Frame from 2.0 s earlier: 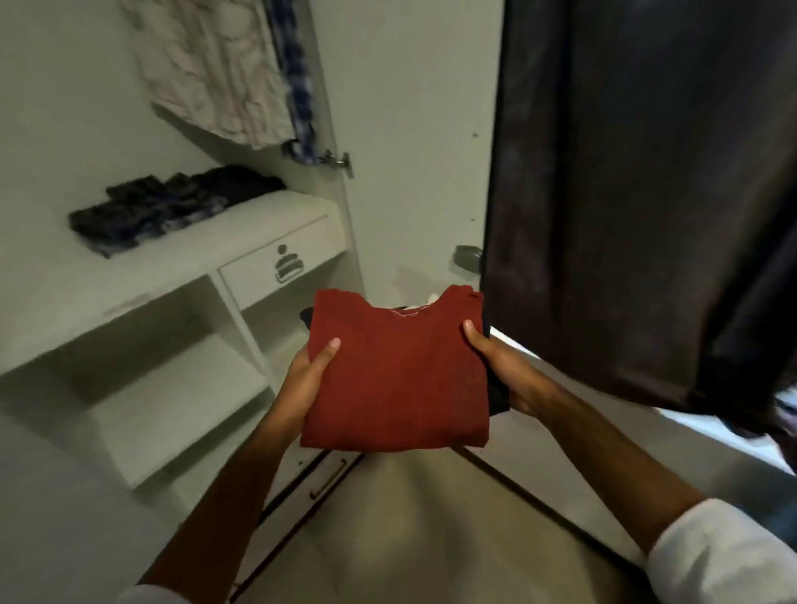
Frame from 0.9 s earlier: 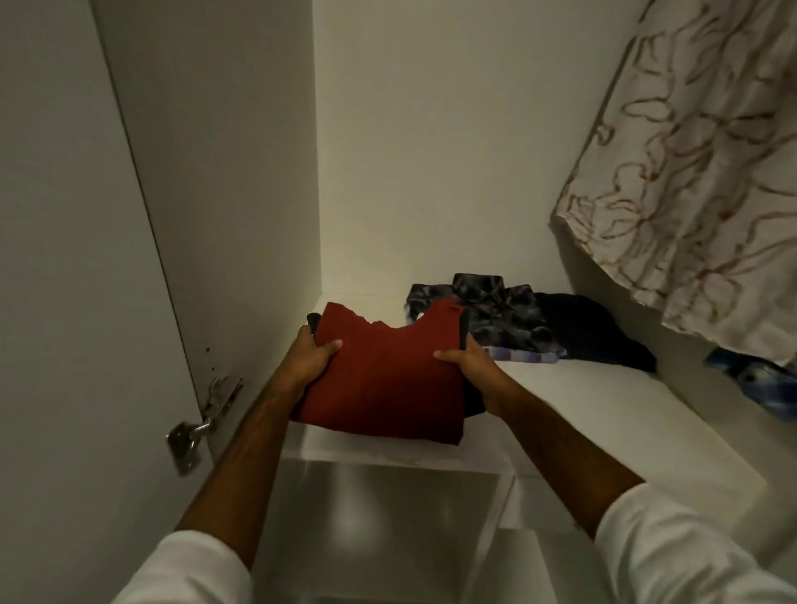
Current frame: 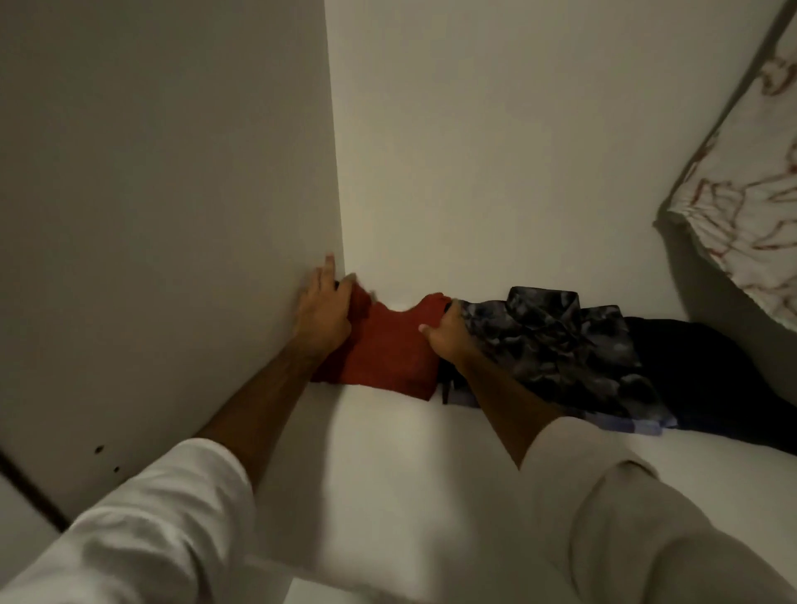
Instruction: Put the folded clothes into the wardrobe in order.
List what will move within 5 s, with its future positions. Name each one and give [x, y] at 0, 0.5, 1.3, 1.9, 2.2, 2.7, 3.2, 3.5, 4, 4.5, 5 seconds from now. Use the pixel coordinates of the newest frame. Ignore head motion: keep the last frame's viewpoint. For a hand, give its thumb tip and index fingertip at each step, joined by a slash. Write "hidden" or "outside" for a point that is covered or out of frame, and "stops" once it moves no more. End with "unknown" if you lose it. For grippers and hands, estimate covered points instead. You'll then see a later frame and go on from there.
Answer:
folded clothes stack with red shirt: [386, 346] [383, 345] [382, 385] stops
left hand: [337, 316]/[350, 273] [376, 343]/[369, 320] [528, 434]/[509, 370] unknown
right hand: [418, 326]/[451, 304] [403, 346]/[417, 326] [567, 444]/[585, 375] unknown

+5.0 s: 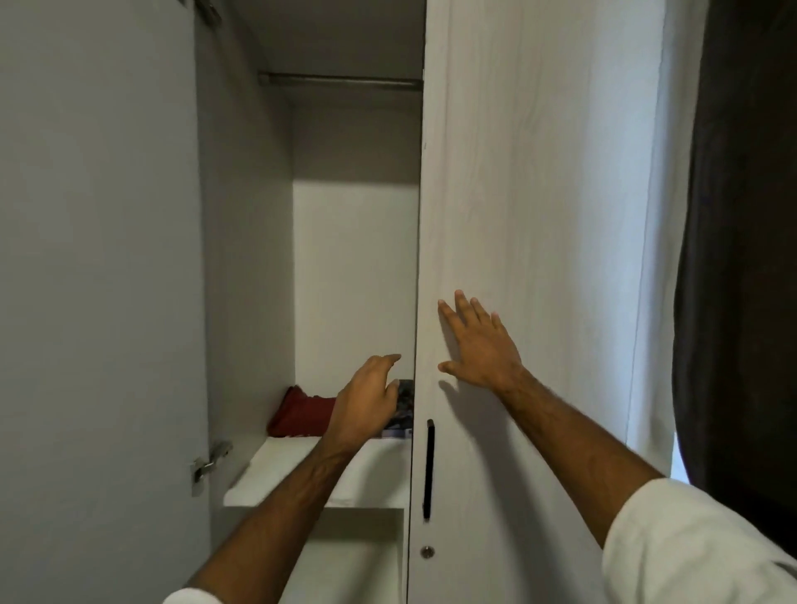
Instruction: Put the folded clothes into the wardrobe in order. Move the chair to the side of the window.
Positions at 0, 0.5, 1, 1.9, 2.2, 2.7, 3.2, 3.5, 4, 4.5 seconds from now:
right wardrobe door: [529, 299] [508, 381] stops
left wardrobe door: [100, 299] [100, 299] [17, 348] [202, 384] [269, 375] [293, 347] [293, 352] [292, 347] [300, 392] [300, 392]
left hand: [393, 379]/[396, 355] [182, 487]/[189, 427] outside outside/[196, 553] [322, 575]/[316, 558] [399, 494]/[364, 410] [402, 473]/[370, 400] [403, 467]/[373, 398] [359, 475]/[342, 421] outside
right hand: [436, 367]/[446, 298] [240, 481]/[259, 387] outside [202, 576]/[226, 485] [332, 509]/[368, 425] [391, 455]/[410, 367] [393, 434]/[409, 358] [391, 428]/[408, 354] [397, 437]/[390, 384] outside

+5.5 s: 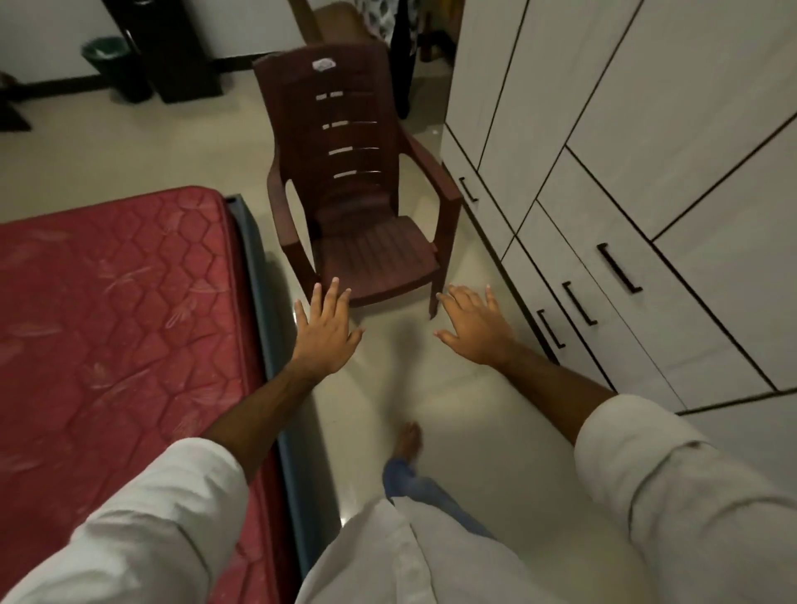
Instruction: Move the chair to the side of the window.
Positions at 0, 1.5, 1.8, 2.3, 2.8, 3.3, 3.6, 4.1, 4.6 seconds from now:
maroon plastic armchair: [359, 199] [348, 182] [349, 183] [419, 223] [527, 343] outside outside outside outside
left hand: [362, 322]/[345, 288] [293, 214]/[272, 215] [288, 213]/[270, 218] [337, 225]/[325, 223] [451, 281]/[446, 270] [610, 456]/[611, 436] outside/[715, 599] outside outside
right hand: [436, 328]/[442, 292] [429, 193]/[448, 187] [430, 208]/[446, 207] [473, 300]/[494, 311] [503, 496]/[517, 530] outside outside outside outside

